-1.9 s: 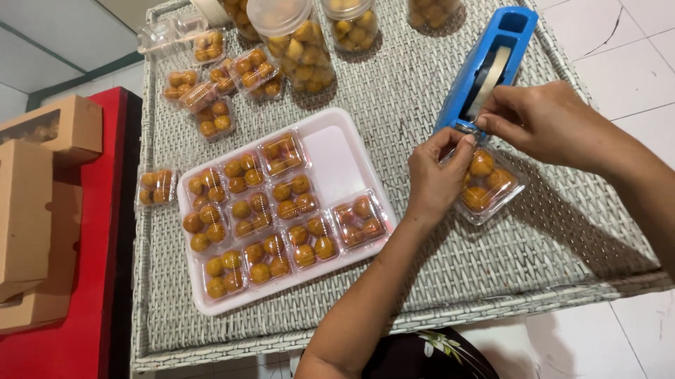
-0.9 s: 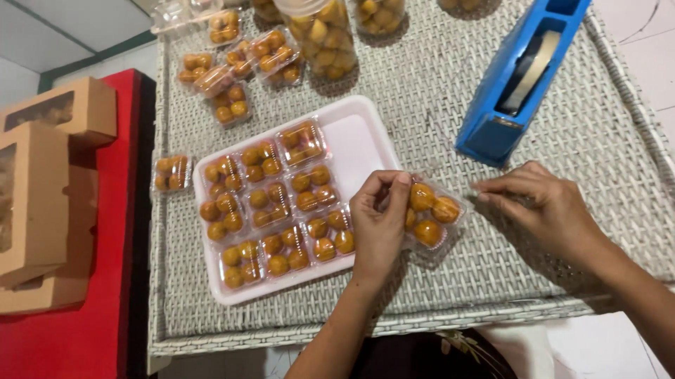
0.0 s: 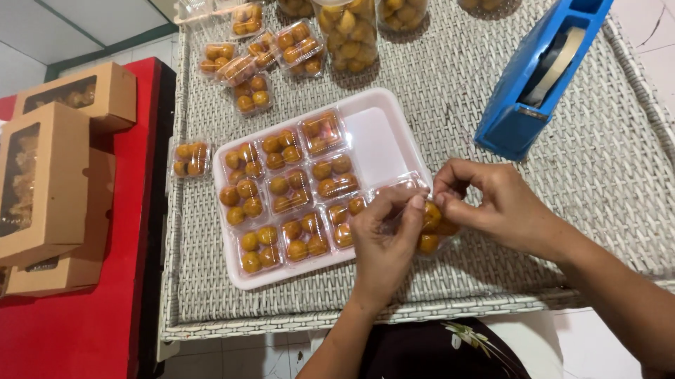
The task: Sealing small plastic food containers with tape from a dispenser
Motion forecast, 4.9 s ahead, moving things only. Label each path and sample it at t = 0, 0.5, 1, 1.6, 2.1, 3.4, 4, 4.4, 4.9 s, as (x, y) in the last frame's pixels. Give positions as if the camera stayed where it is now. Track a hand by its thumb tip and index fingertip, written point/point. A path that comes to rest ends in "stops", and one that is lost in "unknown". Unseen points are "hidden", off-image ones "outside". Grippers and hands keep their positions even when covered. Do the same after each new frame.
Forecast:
clear clamshell box of orange pastries: (432, 224) (422, 215) (410, 215) (372, 207) (374, 213) (371, 242) (342, 266) (248, 226) (202, 109)
left hand: (424, 199)/(427, 200) (392, 185)/(399, 185) (382, 189)/(385, 190) (324, 188)/(330, 191) (327, 191)/(333, 194) (343, 233)/(345, 243) (300, 271)/(311, 274) (215, 282)/(233, 264) (247, 275)/(242, 262)
right hand: (436, 202)/(435, 200) (458, 190)/(457, 196) (440, 184)/(433, 185) (417, 204)/(413, 202) (405, 202)/(405, 204) (403, 202)/(393, 195) (356, 222)/(352, 225) (247, 234)/(250, 208) (194, 108)/(212, 93)

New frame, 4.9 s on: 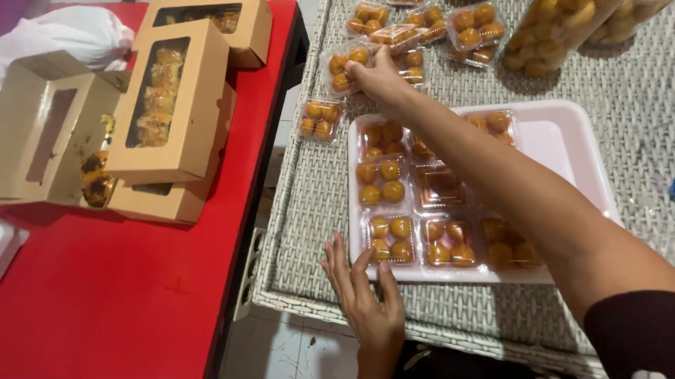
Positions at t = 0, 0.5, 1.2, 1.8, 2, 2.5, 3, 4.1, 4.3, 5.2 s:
clear clamshell box of orange pastries: (350, 71) (346, 84) (358, 87) stops
clear clamshell box of orange pastries: (381, 182) (381, 182) (383, 182) (515, 252) (575, 273) (633, 271) (666, 255) outside outside outside
left hand: (380, 266)/(374, 249) (380, 264)/(374, 247) (390, 261)/(380, 244) (503, 241)/(481, 221) (571, 253)/(552, 230) (647, 237)/(649, 234) (665, 256)/(640, 224) outside outside outside
right hand: (348, 67)/(362, 55) (347, 84)/(354, 88) (392, 201)/(394, 162) (558, 239)/(541, 230) (599, 248)/(591, 249) (653, 245)/(642, 242) outside outside outside outside

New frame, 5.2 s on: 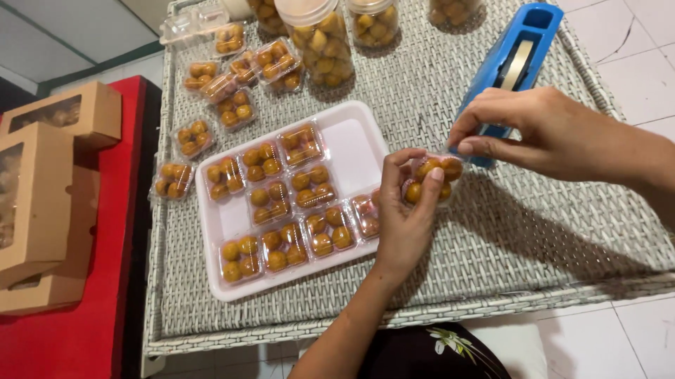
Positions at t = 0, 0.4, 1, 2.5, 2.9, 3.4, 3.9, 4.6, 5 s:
clear clamshell box of orange pastries: (432, 180) (438, 183) (431, 177) (414, 168) (409, 160) (420, 155) (426, 160) stops
left hand: (436, 172)/(426, 154) (435, 175)/(428, 154) (433, 169)/(424, 152) (405, 159)/(409, 155) (395, 149)/(400, 147) (395, 148)/(399, 145) (407, 149)/(402, 149) (402, 152)/(405, 150) (409, 166)/(413, 154)
right hand: (467, 154)/(456, 150) (453, 146)/(417, 99) (434, 155)/(421, 130) (431, 149)/(420, 127) (451, 127)/(449, 124) (448, 132)/(452, 127) (449, 139)/(454, 136) (418, 154)/(429, 136) (424, 154)/(434, 146)

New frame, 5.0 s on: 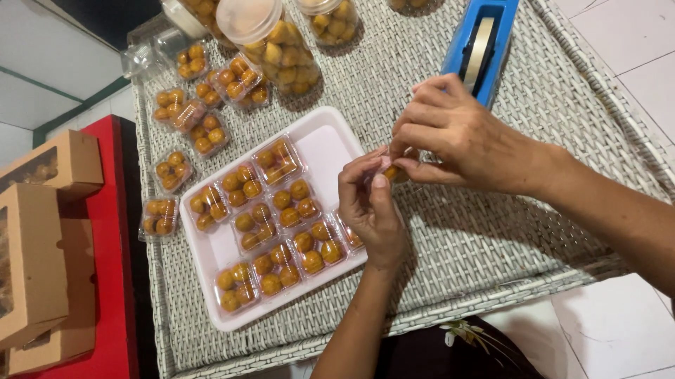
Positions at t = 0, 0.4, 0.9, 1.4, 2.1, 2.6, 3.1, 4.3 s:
clear clamshell box of orange pastries: (392, 168) (385, 169) (394, 165) (390, 168) (399, 167) (409, 163) (428, 175) (438, 183)
left hand: (378, 179)/(380, 165) (380, 175)/(380, 167) (370, 174)/(373, 171) (364, 177)/(364, 173) (363, 175)/(364, 172) (373, 174)/(370, 171) (423, 167)/(410, 144) (431, 160)/(430, 161)
right hand: (392, 162)/(401, 153) (385, 167)/(395, 159) (426, 145)/(427, 140) (417, 140)/(412, 120) (424, 126)/(427, 113) (422, 130)/(427, 119) (416, 138)/(426, 132) (444, 126)/(450, 63)

